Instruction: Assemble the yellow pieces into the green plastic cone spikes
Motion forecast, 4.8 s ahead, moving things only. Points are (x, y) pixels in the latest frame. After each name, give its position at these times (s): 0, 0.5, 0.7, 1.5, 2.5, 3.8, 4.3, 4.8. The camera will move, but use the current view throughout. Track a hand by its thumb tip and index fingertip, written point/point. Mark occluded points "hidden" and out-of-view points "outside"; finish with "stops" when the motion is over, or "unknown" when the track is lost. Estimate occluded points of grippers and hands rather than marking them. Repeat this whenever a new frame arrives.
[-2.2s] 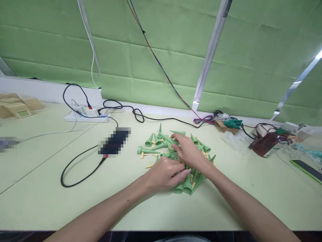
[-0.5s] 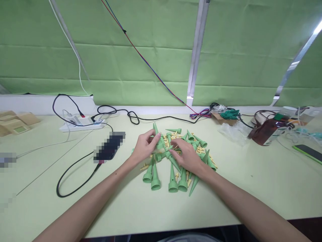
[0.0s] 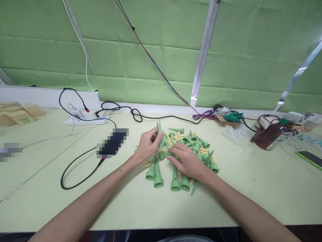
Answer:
green plastic cone spike: (160, 135) (160, 135) (160, 135) (152, 131) (155, 133) (165, 143) stops
green plastic cone spike: (151, 171) (152, 173) (156, 175) (159, 173) stops
green plastic cone spike: (158, 177) (161, 179) (162, 179) (166, 182) (167, 178) stops
left hand: (163, 133)/(156, 141) (163, 132)/(155, 140) (164, 132)/(155, 140) (156, 124)/(150, 134) (159, 127)/(151, 137) (170, 137)/(165, 145) stops
right hand: (169, 157)/(167, 156) (147, 186)/(144, 177) (152, 181)/(152, 180) (154, 177)/(154, 172) (159, 161)/(154, 165) (176, 146)/(173, 146) (176, 146)/(172, 148) (175, 146)/(170, 148)

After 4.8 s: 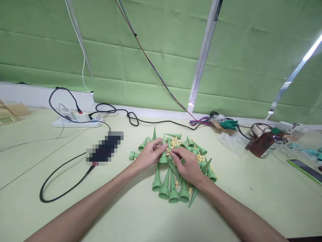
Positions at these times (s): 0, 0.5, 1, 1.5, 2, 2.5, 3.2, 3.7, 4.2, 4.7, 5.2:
green plastic cone spike: (164, 151) (163, 152) (165, 152) (169, 151) (172, 151) (175, 158) (176, 157) (174, 152) (173, 149) (173, 153) (174, 158)
small yellow valve piece: (168, 154) (168, 154) (168, 155) (171, 154) (174, 153) (177, 152) (178, 151) (179, 151) hidden hidden hidden
left hand: (170, 146)/(163, 150) (170, 145)/(163, 151) (170, 147)/(166, 153) (172, 154)/(169, 157) (169, 151)/(173, 145) (174, 152)/(165, 160) (169, 158)/(178, 154) (169, 146)/(166, 163) (176, 157)/(169, 161) (174, 160)/(174, 158) (167, 158)/(178, 155)
right hand: (173, 153)/(169, 155) (172, 154)/(170, 157) (171, 154)/(174, 162) (172, 151)/(177, 161) (176, 146)/(180, 157) (179, 147)/(179, 157) (179, 149)/(183, 160) (181, 149)/(182, 159) (179, 149)/(182, 160) (177, 150)/(179, 158) (177, 150)/(179, 159)

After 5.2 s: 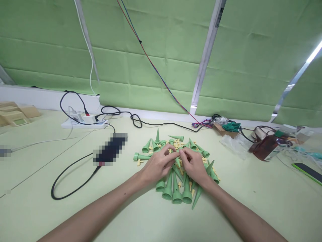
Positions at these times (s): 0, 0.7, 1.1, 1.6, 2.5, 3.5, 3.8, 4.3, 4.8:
left hand: (171, 159)/(181, 156) (172, 151)/(173, 148) (179, 153)/(170, 160) (174, 157)/(181, 155) (177, 150)/(175, 158) (174, 159)/(179, 153) (175, 150)/(172, 158) (181, 157)/(172, 159) (171, 158)/(178, 156)
right hand: (180, 151)/(182, 160) (184, 148)/(186, 158) (183, 149)/(183, 158) (184, 150)/(186, 162) (181, 151)/(182, 159) (183, 150)/(186, 161) (186, 148)/(188, 159) (183, 149)/(184, 159) (183, 150)/(187, 163)

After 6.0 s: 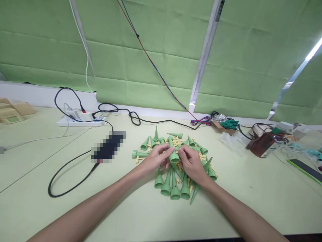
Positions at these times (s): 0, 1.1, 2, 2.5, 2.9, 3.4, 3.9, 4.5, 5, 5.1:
green plastic cone spike: (174, 153) (177, 150) (178, 153) (178, 156) (177, 149) (176, 151) (178, 156) (180, 152) stops
left hand: (176, 147)/(171, 156) (175, 152)/(173, 149) (179, 158)/(171, 159) (170, 155)/(181, 151) (176, 148)/(171, 159) (178, 156)/(174, 160) (174, 157)/(180, 152) (175, 154)/(176, 159) (180, 158)/(173, 159) (180, 161)/(172, 159)
right hand: (179, 149)/(181, 159) (182, 145)/(186, 158) (184, 146)/(185, 160) (181, 148)/(186, 161) (182, 147)/(185, 158) (179, 148)/(185, 160) (180, 147)/(185, 159) (185, 146)/(186, 156) stops

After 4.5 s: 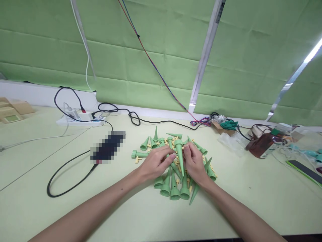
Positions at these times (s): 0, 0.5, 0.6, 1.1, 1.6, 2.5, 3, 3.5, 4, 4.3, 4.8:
green plastic cone spike: (180, 153) (177, 153) (178, 153) (179, 153) (178, 157) (175, 152) (176, 152) (173, 150) (172, 150) stops
small yellow valve piece: (183, 148) (182, 148) (182, 149) hidden hidden hidden hidden (177, 150) (177, 155) (176, 155) (175, 158)
left hand: (175, 154)/(175, 159) (179, 159)/(173, 159) (180, 161)/(172, 159) (178, 161)/(173, 162) (169, 155)/(178, 152) (178, 154)/(172, 159) (179, 157)/(175, 162) (176, 148)/(176, 151) (175, 147)/(176, 156) (175, 147)/(175, 158) (175, 148)/(174, 161)
right hand: (185, 146)/(185, 156) (184, 147)/(184, 158) (185, 147)/(184, 158) (184, 147)/(187, 161) (181, 148)/(187, 163) (179, 149)/(186, 160) (179, 148)/(188, 161) (177, 151)/(184, 160) (174, 156)/(183, 163) (174, 156)/(183, 164) (173, 159)/(182, 165)

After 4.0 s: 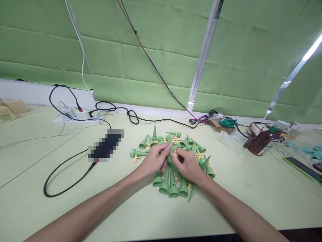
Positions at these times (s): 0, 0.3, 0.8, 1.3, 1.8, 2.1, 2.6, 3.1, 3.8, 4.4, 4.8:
green plastic cone spike: (171, 149) (170, 149) (171, 151) (170, 152) (170, 152) (171, 151) (166, 147) (164, 162) (164, 167) stops
small yellow valve piece: (175, 153) (175, 154) (174, 157) (172, 158) (172, 158) (172, 157) (169, 152) (170, 163) (170, 167) stops
left hand: (173, 146)/(174, 155) (173, 146)/(173, 157) (173, 147)/(173, 159) (174, 147)/(173, 158) (173, 147)/(174, 158) (173, 147)/(175, 158) (170, 142)/(168, 151) (169, 153)/(169, 144) (168, 153)/(170, 150) stops
right hand: (172, 154)/(182, 162) (172, 155)/(181, 162) (171, 158)/(180, 163) (172, 159)/(179, 164) (171, 159)/(178, 163) (171, 159)/(178, 163) (169, 157)/(175, 162) (179, 146)/(179, 152) (180, 151)/(175, 152) (180, 158)/(175, 161) (182, 156)/(177, 160)

